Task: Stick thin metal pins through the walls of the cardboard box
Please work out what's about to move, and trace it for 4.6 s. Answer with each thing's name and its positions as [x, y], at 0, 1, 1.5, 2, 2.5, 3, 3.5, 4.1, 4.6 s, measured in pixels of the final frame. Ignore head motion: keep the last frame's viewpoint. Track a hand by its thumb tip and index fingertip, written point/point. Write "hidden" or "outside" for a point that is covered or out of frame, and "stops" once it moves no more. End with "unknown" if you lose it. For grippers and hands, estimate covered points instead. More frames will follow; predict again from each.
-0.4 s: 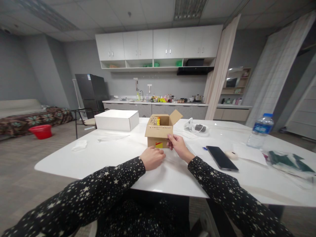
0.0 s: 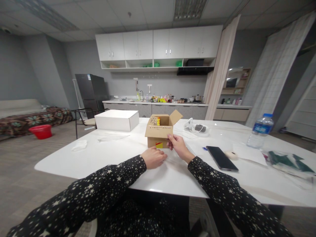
left hand: [162, 161]/[162, 160] [160, 160]/[158, 161] [158, 160]/[157, 161] [156, 161]/[156, 162] [152, 163]/[155, 162] [153, 162]/[155, 161] [153, 161]/[155, 161] [152, 162]/[155, 161] [153, 164]/[160, 161]

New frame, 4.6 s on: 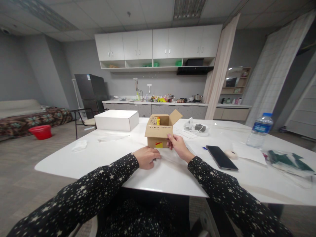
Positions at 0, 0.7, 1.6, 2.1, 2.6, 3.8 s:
thin metal pin: hidden hidden hidden hidden [158, 150] [177, 125]
left hand: [152, 164]/[160, 160] [153, 163]/[155, 162] [152, 161]/[154, 161] [153, 160]/[154, 161] [161, 150]/[160, 150] [176, 126]/[176, 125]
right hand: [168, 134]/[168, 140] [168, 134]/[168, 141] [168, 134]/[168, 141] [168, 134]/[167, 140] [169, 134]/[168, 141] [179, 130]/[179, 138]

